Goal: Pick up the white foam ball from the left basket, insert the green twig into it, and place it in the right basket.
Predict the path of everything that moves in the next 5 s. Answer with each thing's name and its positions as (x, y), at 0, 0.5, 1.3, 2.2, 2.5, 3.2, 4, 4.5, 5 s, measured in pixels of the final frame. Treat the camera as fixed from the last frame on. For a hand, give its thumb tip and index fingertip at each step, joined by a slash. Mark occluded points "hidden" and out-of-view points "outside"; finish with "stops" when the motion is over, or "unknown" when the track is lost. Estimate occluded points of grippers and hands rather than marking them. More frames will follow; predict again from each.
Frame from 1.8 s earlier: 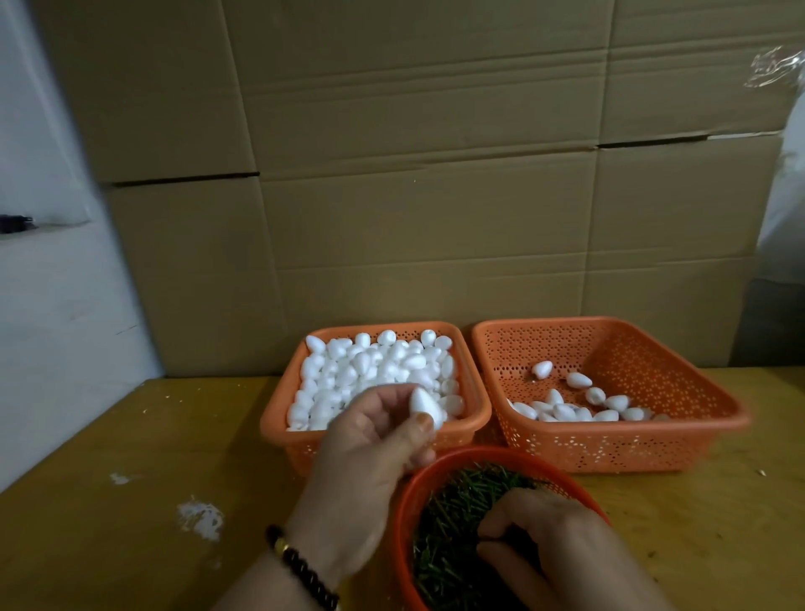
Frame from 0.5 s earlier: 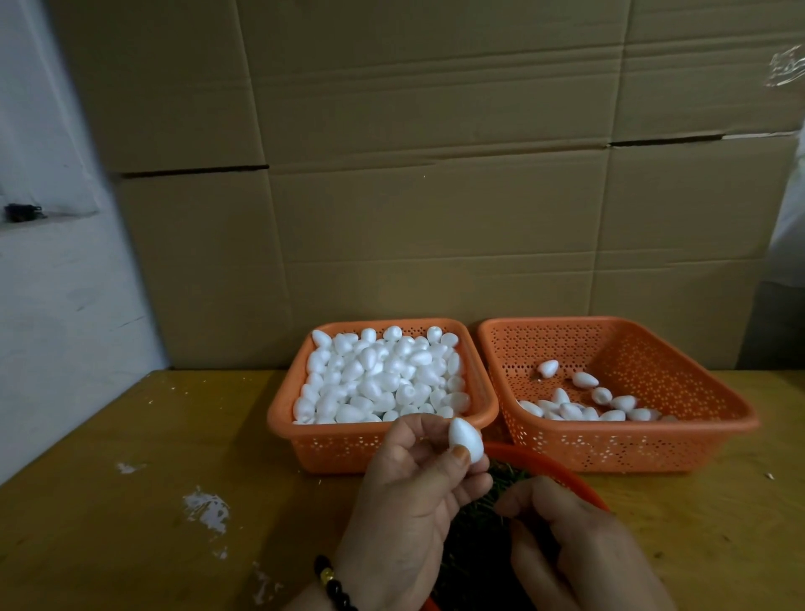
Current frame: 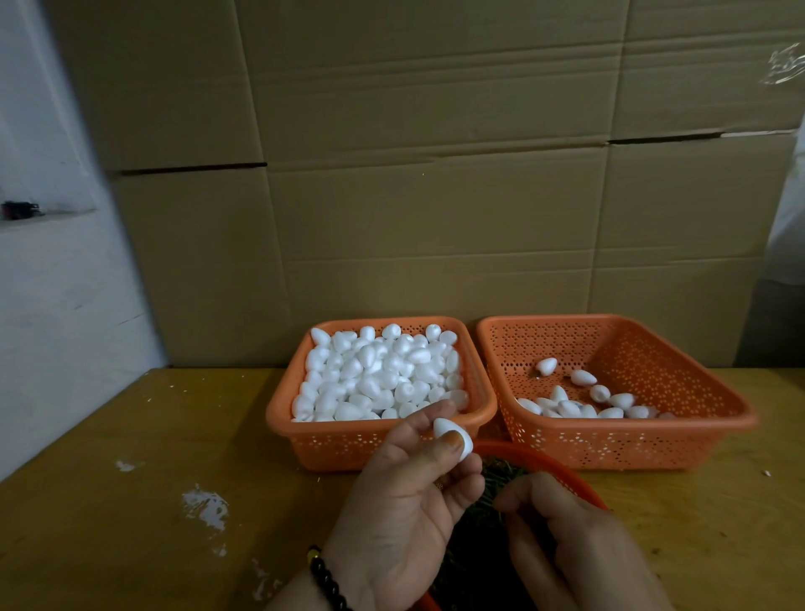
white foam ball: (453, 437) (461, 441) (457, 442) (467, 431) (465, 432) (476, 444) (462, 442) (469, 447) (483, 459)
left hand: (474, 453)/(476, 407) (475, 461)/(472, 410) (485, 469)/(474, 417) (473, 452)/(479, 402) (467, 442)/(485, 405) (484, 473)/(480, 432) (482, 458)/(479, 415) (479, 464)/(481, 423) (500, 486)/(494, 442)
right hand: (509, 554)/(496, 517) (507, 553)/(493, 525) (506, 550)/(498, 541) (508, 556)/(496, 516) (511, 557)/(498, 508) (506, 550)/(493, 510) (516, 540)/(500, 507) (518, 504)/(530, 488) (514, 510)/(527, 491)

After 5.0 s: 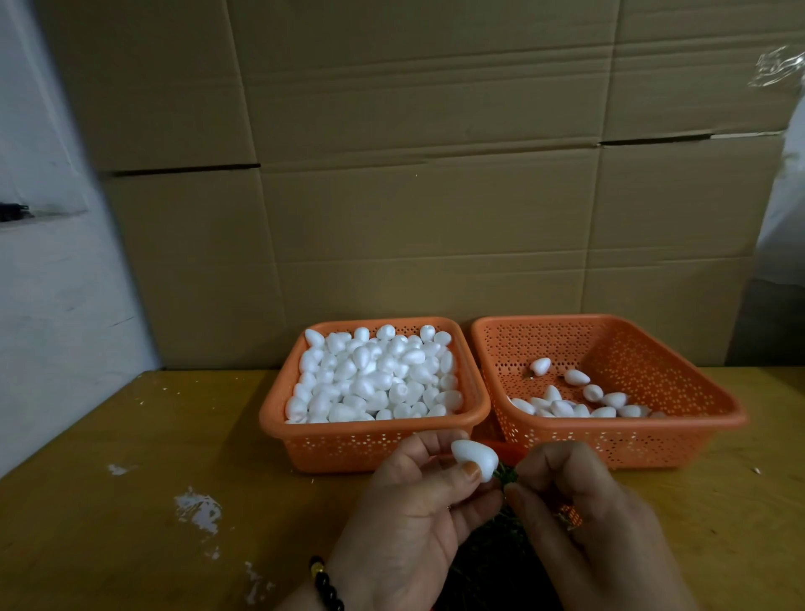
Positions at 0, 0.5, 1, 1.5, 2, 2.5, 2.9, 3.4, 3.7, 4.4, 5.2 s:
white foam ball: (475, 459) (482, 464) (480, 463) (462, 441) (459, 440) (462, 444) (520, 373) hidden hidden hidden hidden
green twig: (506, 475) (508, 478) (508, 475) (469, 437) (472, 419) (471, 417) hidden hidden hidden hidden hidden
left hand: (491, 485)/(486, 442) (498, 495)/(492, 448) (496, 492)/(491, 447) (462, 448)/(493, 440) (472, 456)/(490, 439) (465, 447)/(471, 424) (531, 372)/(523, 365) (548, 372)/(536, 365) (462, 366)/(471, 362) (374, 404)/(360, 355) (384, 385)/(384, 389)
right hand: (506, 510)/(518, 490) (505, 507)/(521, 492) (500, 510)/(515, 486) (479, 538)/(505, 467) (467, 543)/(503, 482) (470, 607)/(485, 593) (467, 591)/(475, 607) outside/(459, 601) (462, 560)/(447, 524) (459, 561)/(440, 526) (456, 551)/(433, 509)

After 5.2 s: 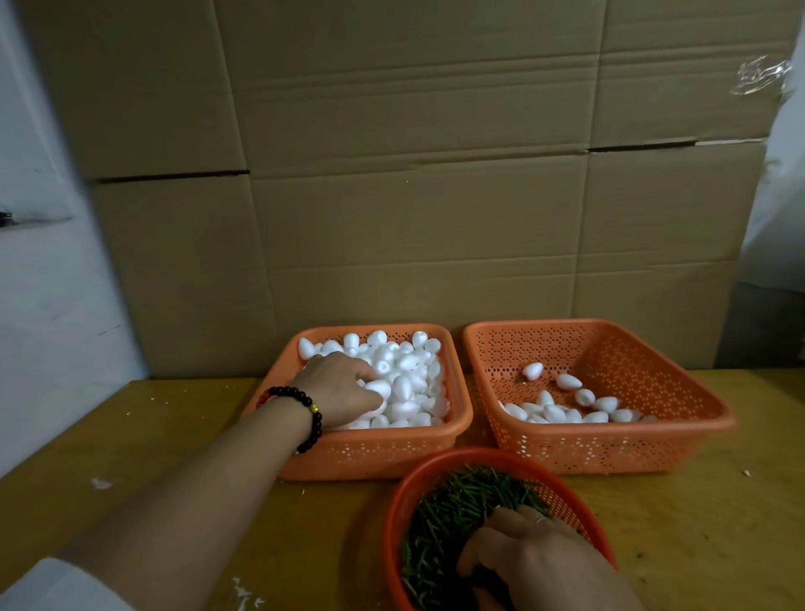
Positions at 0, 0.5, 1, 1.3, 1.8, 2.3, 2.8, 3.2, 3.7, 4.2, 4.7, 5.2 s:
white foam ball: (376, 392) (391, 404) (439, 461) (427, 451) (417, 443) (437, 451) (443, 460) (448, 466) (457, 472) (460, 467) (453, 462) (459, 470)
left hand: (376, 392)/(375, 396) (396, 425)/(400, 401) (449, 489)/(471, 460) (434, 472)/(466, 452) (417, 445)/(470, 453) (457, 487)/(469, 437) (444, 466)/(457, 437) (465, 476)/(461, 438) (471, 495)/(480, 447) (482, 474)/(473, 440) (451, 461)/(465, 451) (456, 467)/(469, 463)
right hand: (449, 562)/(425, 519) (466, 551)/(477, 557) (518, 502)/(523, 524) (522, 486)/(518, 499) (498, 484)/(511, 497) (508, 508)/(507, 493) (508, 510)/(508, 490) (500, 511)/(492, 466) (497, 497)/(502, 481) (506, 506)/(505, 492) (510, 505)/(509, 489) (503, 513)/(501, 484)

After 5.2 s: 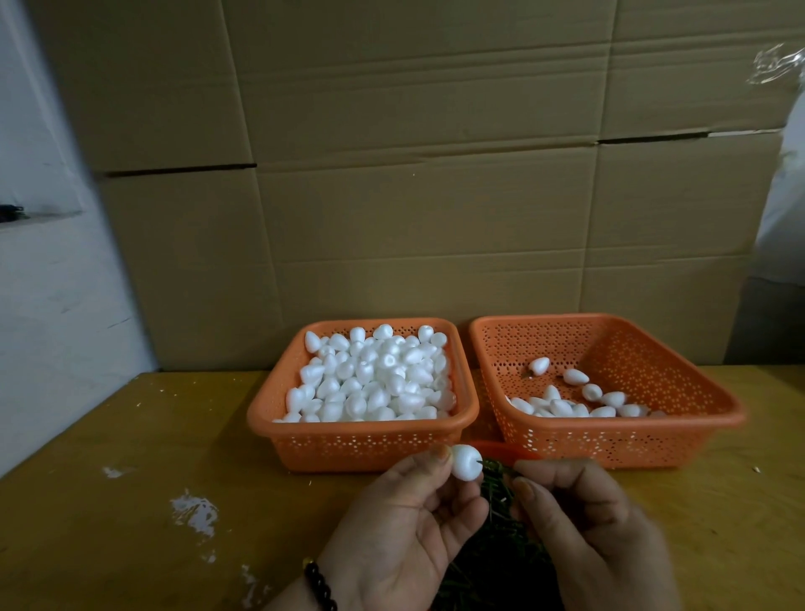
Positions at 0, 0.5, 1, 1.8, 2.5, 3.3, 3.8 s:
white foam ball: (465, 462) (465, 463) (474, 472) (475, 473) (467, 459) (460, 452) (508, 406)
green twig: (497, 467) (494, 471) (498, 479) (499, 482) (483, 458) (461, 416) (528, 390)
left hand: (462, 460)/(475, 455) (467, 464)/(469, 446) (480, 474)/(475, 458) (484, 483)/(476, 459) (468, 468)/(485, 438) (481, 489)/(488, 443) (504, 418)/(494, 400)
right hand: (509, 505)/(507, 477) (508, 509)/(506, 484) (499, 507)/(500, 485) (497, 510)/(497, 491) (520, 509)/(524, 453) (511, 496)/(518, 462) (499, 522)/(497, 498)

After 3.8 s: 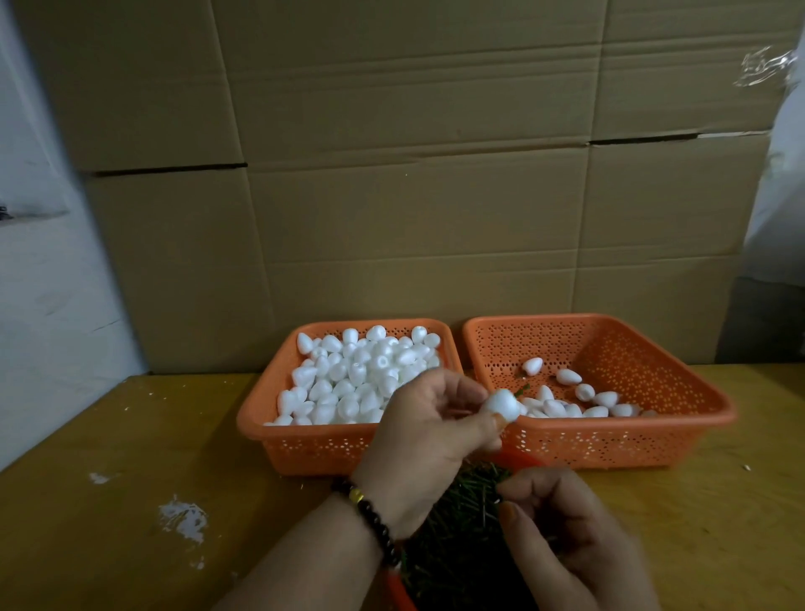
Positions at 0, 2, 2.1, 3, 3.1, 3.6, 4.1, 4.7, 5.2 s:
white foam ball: hidden hidden hidden (399, 385) (407, 391) (438, 396) (450, 409) stops

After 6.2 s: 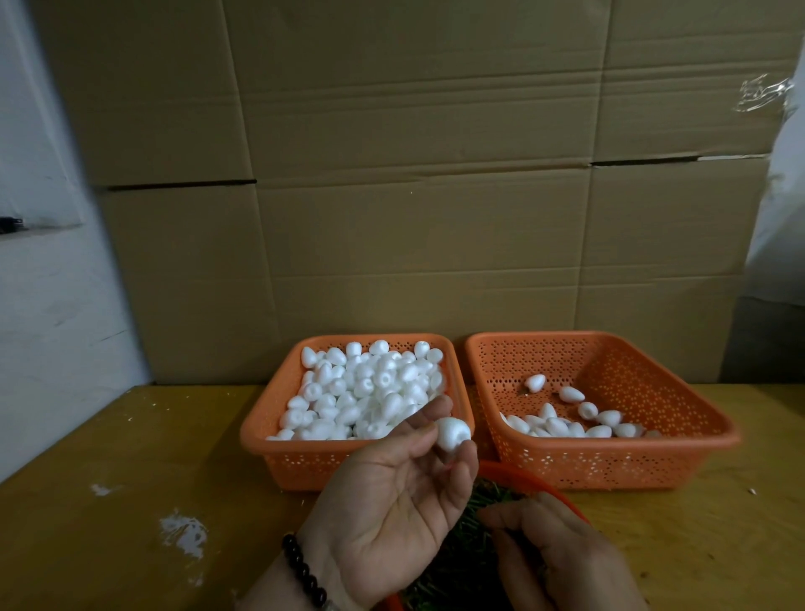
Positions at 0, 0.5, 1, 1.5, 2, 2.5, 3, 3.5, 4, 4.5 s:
white foam ball: (452, 435) (448, 439) (459, 447) (469, 454) (478, 462) (484, 467) (487, 470) stops
left hand: (452, 431)/(471, 403) (462, 444)/(469, 417) (465, 456)/(473, 424) (472, 467)/(487, 435) (484, 479)/(499, 437) (496, 489)/(504, 443) (499, 495)/(506, 452) (503, 501)/(510, 458) stops
right hand: (490, 551)/(472, 531) (490, 544)/(482, 531) (503, 541)/(500, 536) (511, 498)/(504, 474) (519, 501)/(518, 479) (518, 509)/(517, 482) (516, 513)/(515, 494) stops

